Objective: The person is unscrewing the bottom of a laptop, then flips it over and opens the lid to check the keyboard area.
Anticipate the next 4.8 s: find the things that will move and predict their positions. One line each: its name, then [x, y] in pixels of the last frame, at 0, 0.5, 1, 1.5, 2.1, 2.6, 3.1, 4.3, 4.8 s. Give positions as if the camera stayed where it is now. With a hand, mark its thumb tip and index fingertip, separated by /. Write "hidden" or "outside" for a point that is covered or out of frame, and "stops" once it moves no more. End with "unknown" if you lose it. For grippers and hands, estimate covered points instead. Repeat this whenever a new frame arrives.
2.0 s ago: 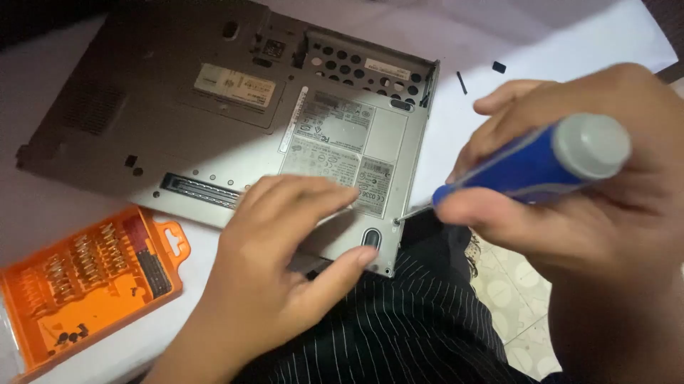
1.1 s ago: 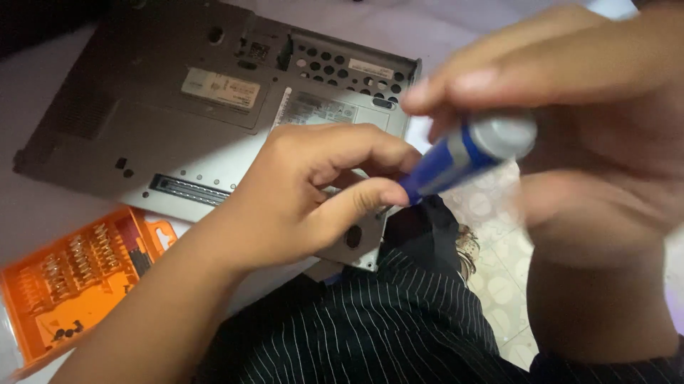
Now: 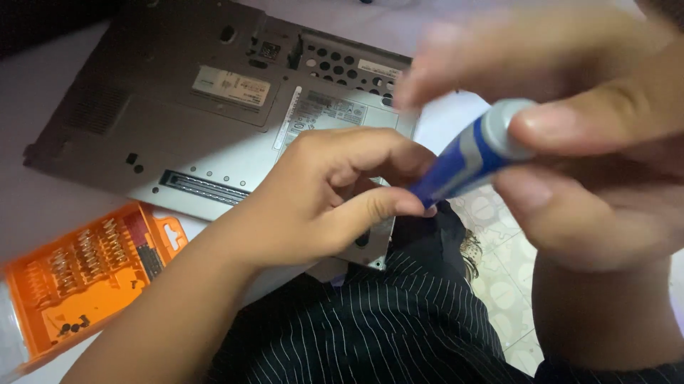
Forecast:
blue and grey screwdriver: [462, 162] [475, 156] [485, 160] [539, 118] [542, 173] [400, 198] [399, 193] [439, 263] [537, 223]
left hand: [425, 208]/[435, 187] [433, 245]/[438, 173] [431, 213]/[447, 189] [322, 213]/[315, 184] [319, 225]/[312, 197] [320, 227]/[316, 197] [319, 229]/[315, 199] [317, 228]/[314, 201] [342, 251]/[321, 199]
right hand: [516, 172]/[536, 128] [484, 184]/[508, 114] [417, 198]/[421, 115] [508, 130]/[495, 104] [482, 199]/[491, 174] [404, 223]/[411, 217] [409, 218]/[410, 207] [412, 273]/[392, 255] [615, 261]/[534, 204]

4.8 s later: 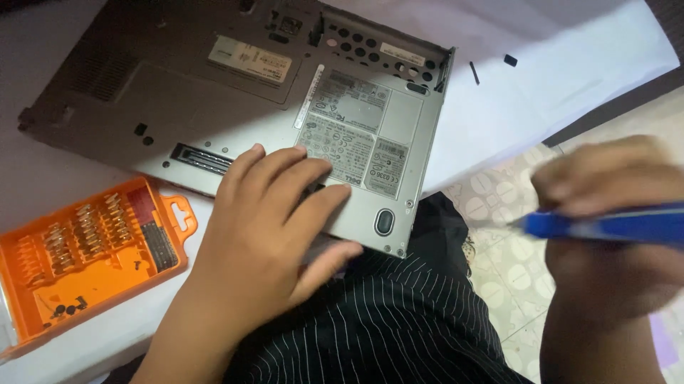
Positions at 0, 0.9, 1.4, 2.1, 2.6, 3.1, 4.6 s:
blue and grey screwdriver: [577, 225] [559, 234] [554, 217] [513, 226] [429, 226] [331, 238] [389, 327]
left hand: [362, 248]/[342, 192] [361, 242]/[353, 205] [360, 242]/[351, 205] [353, 249]/[352, 245] outside outside outside
right hand: [673, 267]/[569, 205] [653, 265]/[565, 210] [650, 214]/[572, 194] [572, 190]/[528, 198] [449, 202]/[443, 233] [326, 232]/[361, 248] [515, 168]/[518, 170]

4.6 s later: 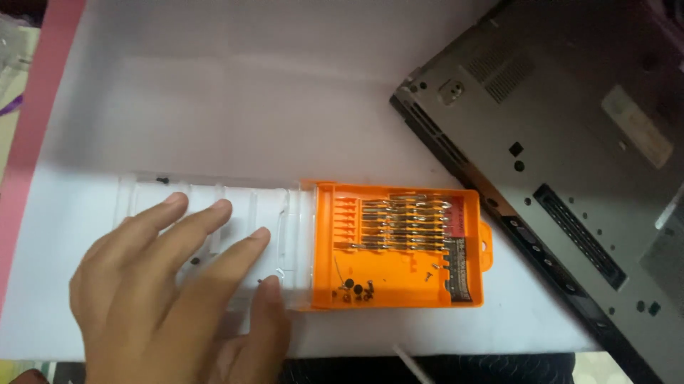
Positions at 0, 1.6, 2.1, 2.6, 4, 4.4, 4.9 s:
blue and grey screwdriver: [415, 367] hidden hidden [565, 335] outside outside outside
small metal screw: hidden hidden hidden hidden [459, 316] outside outside
left hand: [266, 269]/[259, 244] [246, 330]/[198, 348] outside [336, 323]/[336, 327] outside/[524, 366] outside outside

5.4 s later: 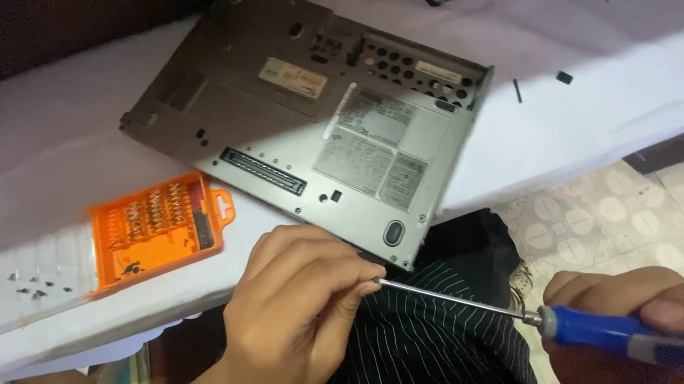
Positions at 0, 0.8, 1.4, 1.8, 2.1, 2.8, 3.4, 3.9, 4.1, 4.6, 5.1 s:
blue and grey screwdriver: [566, 325] [568, 371] [564, 358] [549, 327] [510, 287] [536, 247] [572, 222] [544, 252] [542, 255] [539, 266] [515, 267]
small metal screw: [378, 281] [395, 286] [394, 290] [384, 289] [363, 265] [372, 251] [418, 220] [402, 257] [403, 258] [403, 258] [381, 264]
left hand: [374, 275]/[377, 267] [397, 289]/[398, 284] [370, 278]/[380, 280] [359, 280]/[370, 277] [351, 261]/[354, 257] [363, 256]/[347, 218] [383, 261]/[359, 213] [376, 243]/[361, 207] [368, 234]/[363, 206] [372, 233]/[364, 205] [371, 237]/[361, 210]
right hand: outside/[648, 316] outside/[577, 379] outside/[560, 365] [608, 315]/[601, 347] [578, 322]/[546, 280] [593, 257]/[573, 225] [607, 231]/[604, 193] [574, 265]/[565, 224] [553, 266]/[551, 225] [485, 293]/[519, 238] [620, 321]/[583, 231]

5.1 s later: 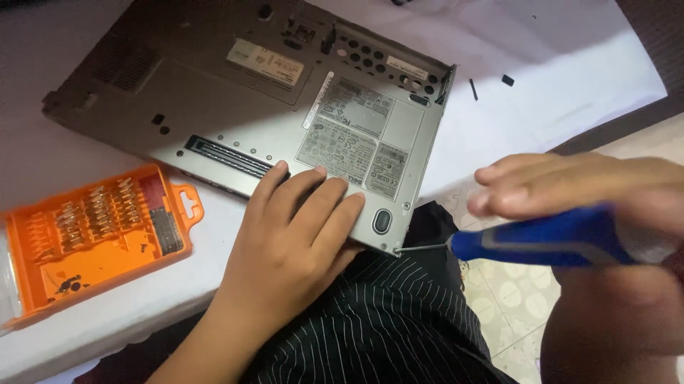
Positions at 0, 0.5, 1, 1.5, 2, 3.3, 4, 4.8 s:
blue and grey screwdriver: [540, 240] [533, 236] [528, 260] [565, 216] [594, 169] [536, 273] [475, 299] [454, 311]
right hand: [638, 276]/[605, 202] [614, 277]/[650, 223] [598, 319]/[655, 236] [574, 223]/[547, 192] [588, 170]/outside [543, 302]/[543, 275] [477, 348]/[488, 327] [449, 352]/[456, 341]

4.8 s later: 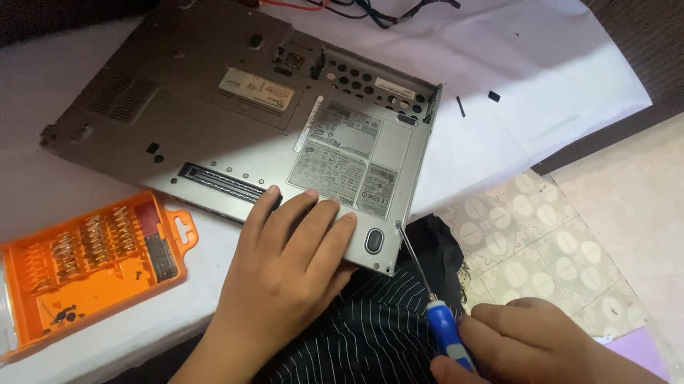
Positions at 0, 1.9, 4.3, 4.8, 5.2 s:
blue and grey screwdriver: [444, 325] [484, 211] hidden [412, 280] [363, 278]
small dark screw: hidden hidden [45, 296] [144, 289] [14, 288]
left hand: [354, 256]/[348, 222] [296, 268]/[296, 266] outside [57, 311]/[34, 328] [43, 308]/[58, 319]
right hand: [441, 367]/[445, 356] [518, 216]/[516, 181] unknown

